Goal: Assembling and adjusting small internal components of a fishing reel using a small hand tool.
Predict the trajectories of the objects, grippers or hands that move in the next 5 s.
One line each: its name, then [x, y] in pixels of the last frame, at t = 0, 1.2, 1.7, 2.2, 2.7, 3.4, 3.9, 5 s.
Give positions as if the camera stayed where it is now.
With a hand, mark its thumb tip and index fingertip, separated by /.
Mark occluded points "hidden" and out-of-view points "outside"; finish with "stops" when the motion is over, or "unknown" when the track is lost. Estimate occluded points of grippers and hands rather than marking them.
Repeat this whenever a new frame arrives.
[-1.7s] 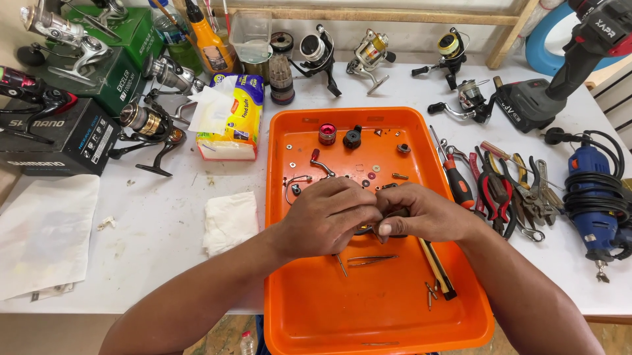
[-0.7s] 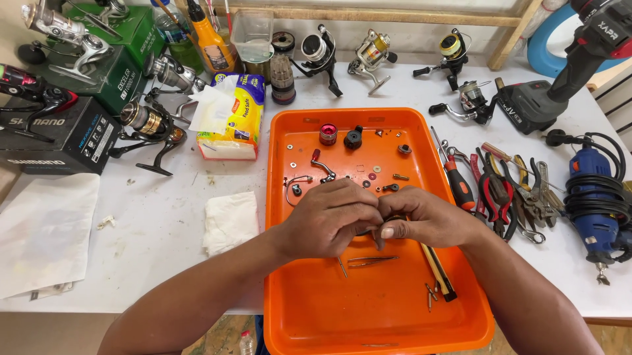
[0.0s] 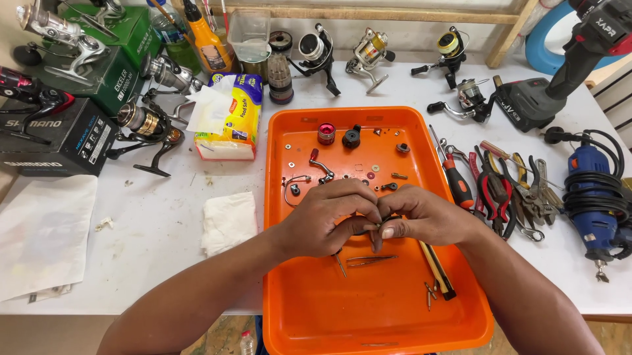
small silver metal reel part: [378, 225] [378, 223] [378, 225] [379, 225] [379, 225] [374, 207] [379, 204] [376, 200]
folded piece of dark sandpaper: [383, 225] [382, 226] [384, 224] [384, 225] [384, 225] [383, 210] [389, 200] [383, 194]
left hand: [375, 219]/[376, 222] [376, 217]/[376, 219] [378, 221]/[377, 222] [377, 218]/[376, 220] [376, 221]/[377, 222] [370, 210]/[371, 202] [373, 205]/[372, 198] [372, 202]/[373, 198]
right hand: [378, 233]/[368, 238] [373, 232]/[371, 238] [377, 235]/[373, 241] [372, 238]/[370, 241] [378, 235]/[369, 239] [385, 205]/[369, 216] [387, 184]/[382, 202] [384, 189]/[382, 204]

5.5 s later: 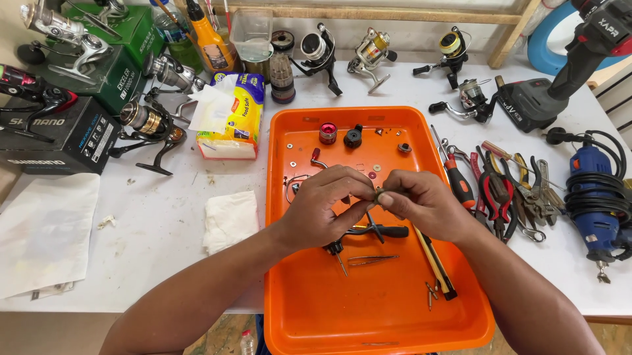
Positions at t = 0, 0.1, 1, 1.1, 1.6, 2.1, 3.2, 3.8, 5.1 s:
folded piece of dark sandpaper: [384, 194] [384, 194] [382, 218] [382, 219] [387, 216] [387, 225] [382, 222] stops
left hand: [372, 200]/[375, 198] [372, 200]/[377, 198] [377, 207]/[377, 206] [379, 208]/[378, 207] [379, 212]/[380, 208] [381, 220]/[382, 217] [374, 214]/[375, 213] stops
right hand: [382, 197]/[383, 207] [381, 198]/[381, 209] [381, 219]/[376, 221] [382, 222]/[378, 223] [381, 223]/[378, 228] [383, 231]/[383, 237] [376, 225]/[373, 234] stops

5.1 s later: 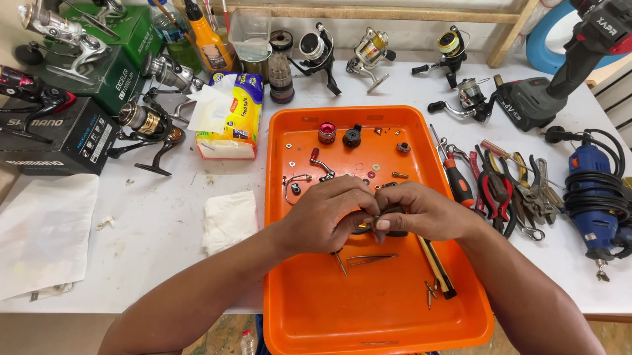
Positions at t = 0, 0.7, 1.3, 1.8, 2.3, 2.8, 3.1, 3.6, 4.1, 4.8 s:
right hand: [376, 224]/[375, 232] [374, 219]/[372, 230] [376, 224]/[373, 228] [376, 220]/[368, 227] [374, 225]/[373, 231] [374, 229]/[372, 230] [373, 231]/[371, 229] [371, 232]/[374, 231] [370, 234]/[379, 232] [369, 237]/[379, 233]

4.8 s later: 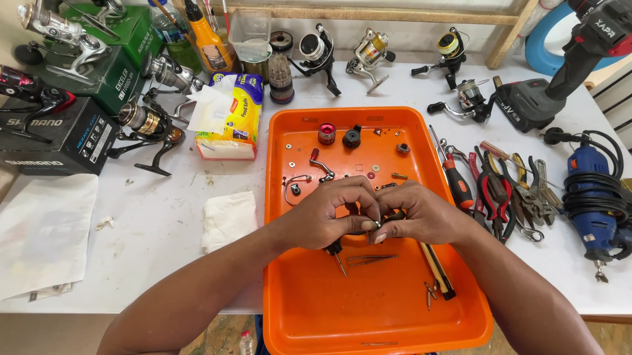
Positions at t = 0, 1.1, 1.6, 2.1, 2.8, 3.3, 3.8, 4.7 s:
right hand: [368, 237]/[378, 233] [374, 230]/[377, 231] [378, 225]/[375, 228] [381, 233]/[382, 231] [376, 224]/[374, 229] [376, 221]/[371, 228] [376, 224]/[371, 228] [375, 229]/[378, 232]

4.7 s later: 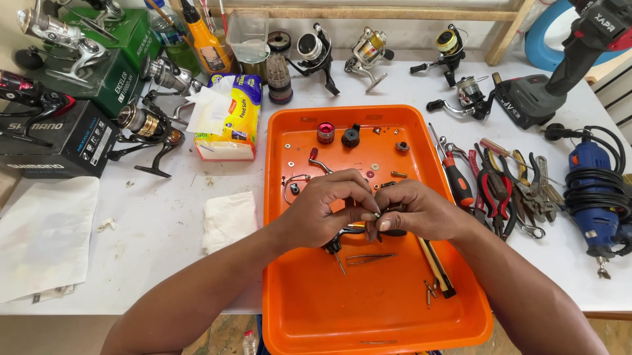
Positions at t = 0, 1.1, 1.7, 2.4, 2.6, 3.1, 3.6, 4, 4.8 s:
small silver metal reel part: [377, 214] [373, 195] [371, 201] [374, 198] [375, 199] [373, 202] [373, 213] [374, 220] [376, 221]
folded piece of dark sandpaper: [378, 223] [388, 195] [387, 196] [384, 198] [385, 197] [387, 197] [386, 208] [388, 213] [388, 217]
left hand: [373, 211]/[375, 208] [369, 197]/[371, 192] [368, 200]/[371, 197] [368, 196]/[371, 194] [368, 195]/[371, 194] [369, 198]/[372, 197] [373, 208]/[372, 208] [375, 216]/[375, 215] [374, 220]/[374, 216]
right hand: [373, 229]/[377, 232] [388, 186]/[384, 202] [376, 201]/[372, 209] [387, 194]/[379, 202] [384, 201]/[382, 205] [378, 204]/[376, 207] [378, 214]/[371, 215] [380, 225]/[374, 224] [378, 228]/[372, 229]

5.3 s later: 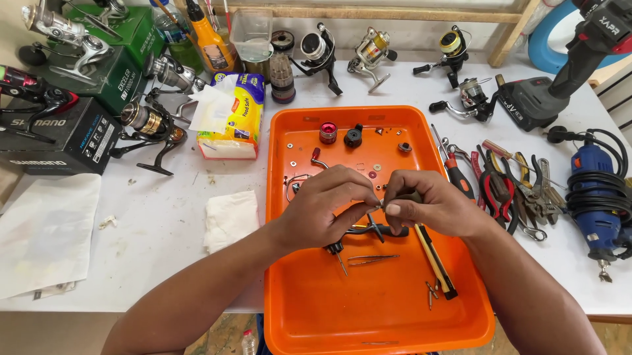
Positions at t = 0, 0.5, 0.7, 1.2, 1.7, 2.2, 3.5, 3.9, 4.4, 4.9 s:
small silver metal reel part: [380, 205] hidden hidden hidden hidden [380, 228] [382, 229] [382, 228] [381, 228] [380, 221]
folded piece of dark sandpaper: [396, 210] [393, 212] [391, 216] [393, 217] [393, 221] [388, 225] [396, 221] [398, 217] [396, 220] [410, 200]
left hand: [374, 204]/[376, 202] [379, 211]/[380, 212] [378, 213]/[379, 214] [381, 221]/[381, 223] [381, 225]/[382, 225] [378, 222]/[380, 221] [380, 230]/[379, 225] [381, 227]/[379, 224] [380, 227]/[376, 224] [379, 222]/[378, 217]
right hand: [389, 209]/[382, 210] [375, 231]/[375, 225] [378, 228]/[378, 225] [381, 240]/[381, 234] [380, 249]/[388, 239] [379, 237]/[386, 238] [372, 246]/[391, 223] [380, 238]/[397, 217] [375, 241]/[392, 222] [390, 212]/[396, 211]

